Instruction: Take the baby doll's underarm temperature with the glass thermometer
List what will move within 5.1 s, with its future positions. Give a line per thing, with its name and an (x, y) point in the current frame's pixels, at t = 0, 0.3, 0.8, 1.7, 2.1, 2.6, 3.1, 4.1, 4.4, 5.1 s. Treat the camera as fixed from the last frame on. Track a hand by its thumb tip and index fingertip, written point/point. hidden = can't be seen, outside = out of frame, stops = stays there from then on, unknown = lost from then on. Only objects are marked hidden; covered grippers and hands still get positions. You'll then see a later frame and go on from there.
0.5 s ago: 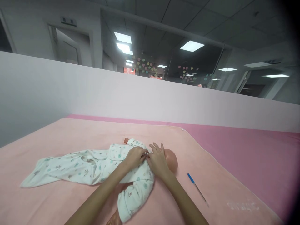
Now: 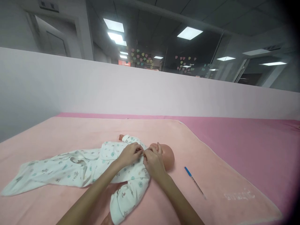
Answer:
left hand: (141, 151)/(143, 154) (140, 151)/(143, 155) (140, 151)/(142, 156) (142, 156)/(146, 157) (143, 156)/(146, 156) (142, 156)/(145, 156) (140, 156)/(144, 157) (141, 152)/(143, 154) (132, 154)/(135, 151) (127, 152)/(131, 155)
right hand: (148, 156)/(144, 158) (148, 155)/(143, 157) (146, 154)/(143, 157) (146, 154)/(143, 157) (147, 154)/(143, 156) (147, 154)/(144, 156) (147, 154)/(144, 156) (145, 156)/(145, 158) (144, 155)/(141, 153) (133, 153)/(135, 157)

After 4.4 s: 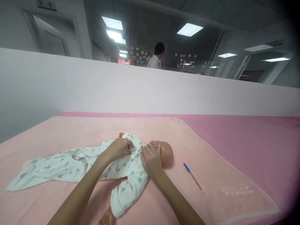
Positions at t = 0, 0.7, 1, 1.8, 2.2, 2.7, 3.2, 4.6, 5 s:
right hand: (143, 152)/(140, 150) (132, 150)/(134, 154) (134, 152)/(135, 153) (132, 155)/(130, 157) (132, 151)/(131, 152) (133, 150)/(130, 150) (130, 152)/(130, 153) (133, 149)/(130, 152) (131, 154)/(128, 151)

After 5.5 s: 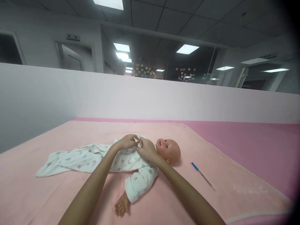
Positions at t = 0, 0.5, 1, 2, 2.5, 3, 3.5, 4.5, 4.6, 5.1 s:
left hand: (136, 144)/(139, 143) (125, 148)/(129, 148) (126, 147)/(131, 147) (126, 148)/(130, 148) (125, 147)/(129, 146) (127, 147)/(130, 144) (122, 148)/(130, 148) (125, 149)/(131, 144) (125, 149)/(131, 144) (128, 148)/(132, 145)
right hand: (141, 148)/(138, 144) (130, 147)/(130, 149) (131, 150)/(130, 148) (133, 154)/(128, 151) (130, 154)/(124, 154) (130, 150)/(127, 147) (129, 149)/(127, 149) (131, 149)/(127, 146) (133, 148)/(128, 144) (133, 147)/(130, 145)

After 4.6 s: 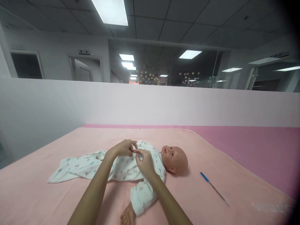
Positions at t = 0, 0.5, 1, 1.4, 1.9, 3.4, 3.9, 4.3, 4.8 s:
left hand: (131, 156)/(137, 151) (133, 155)/(137, 152) (135, 154)/(138, 151) (136, 151)/(138, 150) (136, 153)/(138, 151) (137, 150)/(138, 153) (146, 144)/(147, 147) (148, 147)/(149, 151) (155, 151)/(158, 154)
right hand: (138, 156)/(133, 151) (138, 155)/(136, 153) (139, 154)/(137, 155) (137, 155)/(136, 155) (135, 156)/(136, 157) (139, 154)/(137, 156) (173, 145)/(170, 148) (183, 147)/(181, 147) (177, 149)/(175, 148)

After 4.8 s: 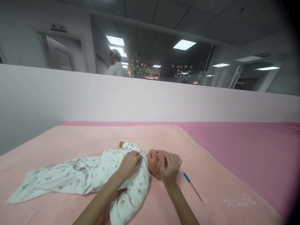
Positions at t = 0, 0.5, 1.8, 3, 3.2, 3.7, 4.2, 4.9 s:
glass thermometer with blue end: (194, 188) (194, 188) (195, 189) (133, 141) (135, 142) (136, 141) (139, 142) (139, 141)
left hand: (141, 158)/(144, 160) (140, 158)/(143, 161) (130, 145)/(132, 143) (120, 144)/(123, 140) (121, 146)/(123, 143) (118, 144)/(119, 138) (121, 143)/(121, 144) (121, 145)/(120, 141)
right hand: (163, 156)/(161, 155) (146, 165)/(144, 165) (201, 199)/(203, 198) (148, 139)/(148, 137) (152, 140)/(150, 138) (154, 139)/(153, 138) (156, 138)/(154, 144) (156, 140)/(154, 137)

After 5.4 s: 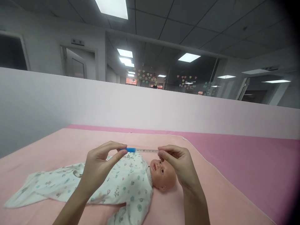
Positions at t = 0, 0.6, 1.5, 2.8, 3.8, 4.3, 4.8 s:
glass thermometer with blue end: (142, 151) (139, 148) (143, 147) (153, 145) (160, 140) (159, 138) (169, 148)
left hand: (126, 152)/(125, 149) (124, 149)/(124, 145) (129, 152)/(129, 149) (107, 143)/(112, 142) (110, 146)/(113, 145) (120, 149)/(122, 150) (118, 149)/(121, 148)
right hand: (159, 151)/(158, 150) (155, 150)/(154, 148) (159, 144)/(157, 142) (160, 144)/(160, 147) (174, 142)/(172, 141) (173, 140)/(170, 138) (178, 154)/(175, 151)

